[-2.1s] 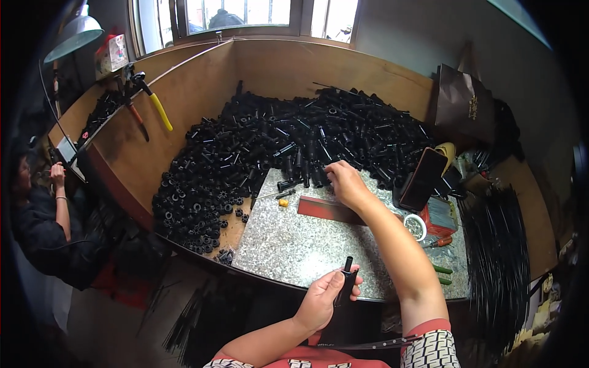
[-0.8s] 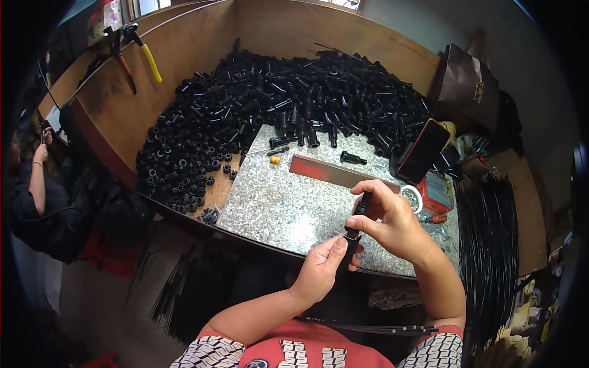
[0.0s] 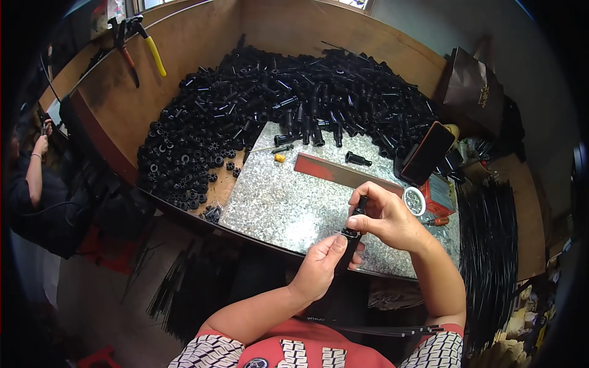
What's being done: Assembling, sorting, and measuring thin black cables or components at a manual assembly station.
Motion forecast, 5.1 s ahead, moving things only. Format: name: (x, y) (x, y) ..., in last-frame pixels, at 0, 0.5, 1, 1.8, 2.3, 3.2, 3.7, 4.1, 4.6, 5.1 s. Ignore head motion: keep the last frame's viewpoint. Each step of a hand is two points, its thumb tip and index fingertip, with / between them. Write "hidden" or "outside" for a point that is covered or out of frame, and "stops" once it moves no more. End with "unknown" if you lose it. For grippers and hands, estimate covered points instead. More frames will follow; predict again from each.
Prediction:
bundle of thin black umbrella ribs: (347, 253) (338, 251) (330, 250) (345, 263) (342, 269) (346, 271) (332, 264) (324, 262) (318, 268) (307, 250)
black plastic runner tube: (358, 212) (345, 211) (334, 210) (355, 218) (352, 220) (354, 223) (336, 214) (327, 213) (326, 218) (309, 217)
left hand: (343, 237)/(360, 241) (334, 233)/(350, 232) (323, 232)/(339, 231) (341, 238)/(354, 241) (337, 241)/(352, 241) (342, 244)/(359, 245) (327, 235)/(343, 232) (317, 238)/(336, 230) (318, 242)/(340, 233) (299, 240)/(325, 230)
right hand: (351, 220)/(354, 205) (308, 160)/(304, 152) (281, 161)/(281, 154) outside outside (355, 256)/(358, 238) (337, 253)/(346, 248) (329, 254)/(325, 266) (331, 251)/(321, 265) (325, 254)/(324, 265)

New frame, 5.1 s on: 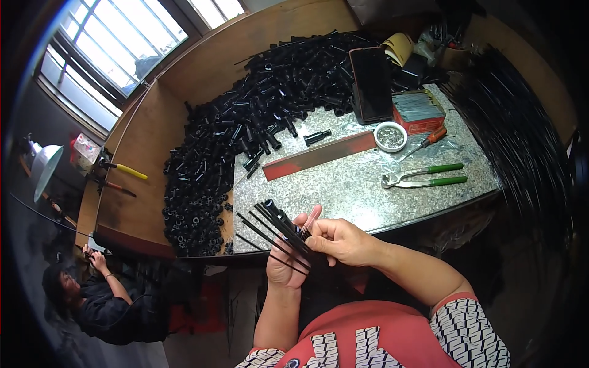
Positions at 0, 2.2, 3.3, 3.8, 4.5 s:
bundle of thin black umbrella ribs: (291, 243) (224, 251) (224, 261) (254, 255) (258, 247)
black plastic runner tube: (279, 216) (227, 247) (226, 261) (255, 251) (259, 244)
left hand: (279, 239)/(303, 218) (253, 246)/(228, 237) (250, 256)/(240, 255) (280, 252)/(268, 248) (286, 245)/(280, 249)
right hand: (305, 240)/(318, 248) (253, 256)/(265, 254) (258, 264)/(267, 260) (300, 253)/(303, 237) (426, 190)/(435, 181)

